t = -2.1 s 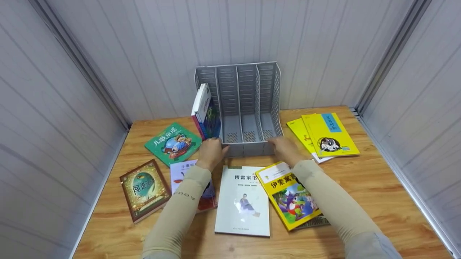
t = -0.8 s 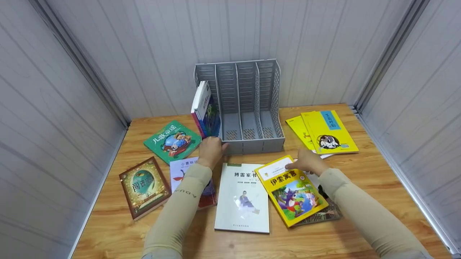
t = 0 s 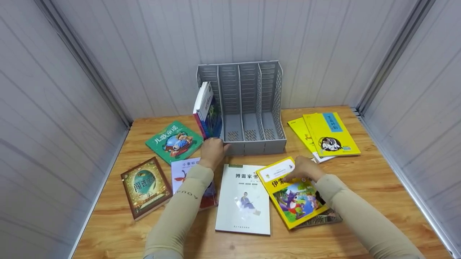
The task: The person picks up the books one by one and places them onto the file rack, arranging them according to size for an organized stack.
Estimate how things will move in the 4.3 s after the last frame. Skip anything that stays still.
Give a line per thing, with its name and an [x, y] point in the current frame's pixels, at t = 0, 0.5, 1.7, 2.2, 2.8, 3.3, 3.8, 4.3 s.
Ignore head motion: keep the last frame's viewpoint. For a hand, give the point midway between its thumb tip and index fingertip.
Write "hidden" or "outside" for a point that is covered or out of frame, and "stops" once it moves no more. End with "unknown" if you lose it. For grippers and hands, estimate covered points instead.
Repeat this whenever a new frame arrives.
yellow Aesop's Fables book with cartoon cover: [292, 192] [292, 191] [290, 178] [287, 167] [278, 152] [267, 149] [259, 142] hidden
left hand: [224, 144] [224, 144] [222, 144] [225, 139] [238, 128] [245, 127] [243, 122] unknown
right hand: [286, 175] [287, 175] [286, 155] [287, 144] [279, 130] [269, 127] [264, 123] unknown

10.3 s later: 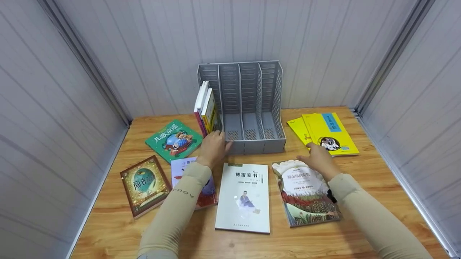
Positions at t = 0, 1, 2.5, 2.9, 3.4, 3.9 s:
book with red flower field cover: [305, 192] [306, 192] [307, 186] [309, 180] [312, 169] [305, 159]
right hand: [300, 150] [307, 171] [304, 165] [308, 160] [312, 148] [308, 138]

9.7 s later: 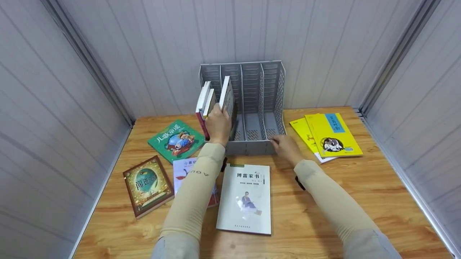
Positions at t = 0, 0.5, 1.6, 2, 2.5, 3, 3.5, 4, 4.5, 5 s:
left hand: [220, 107] [220, 107] [220, 105] [220, 105] [221, 114] [225, 130] [228, 139] [225, 140] stops
right hand: [267, 139] [267, 139] [267, 139] [268, 139] [268, 145] [264, 165] [260, 174] stops

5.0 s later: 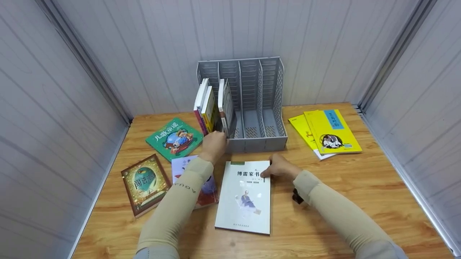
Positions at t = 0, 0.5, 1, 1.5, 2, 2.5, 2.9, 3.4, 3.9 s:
white book with seated man on cover: [244, 196] [251, 191] [261, 181] [266, 172] [267, 163] [268, 158] [266, 156] [263, 155] hidden
left hand: [223, 138] [222, 138] [223, 138] [224, 139] [226, 137] [235, 129] [241, 127] [247, 135] unknown
right hand: [262, 171] [264, 165] [272, 152] [276, 143] [277, 137] [278, 134] [274, 133] [268, 132] unknown

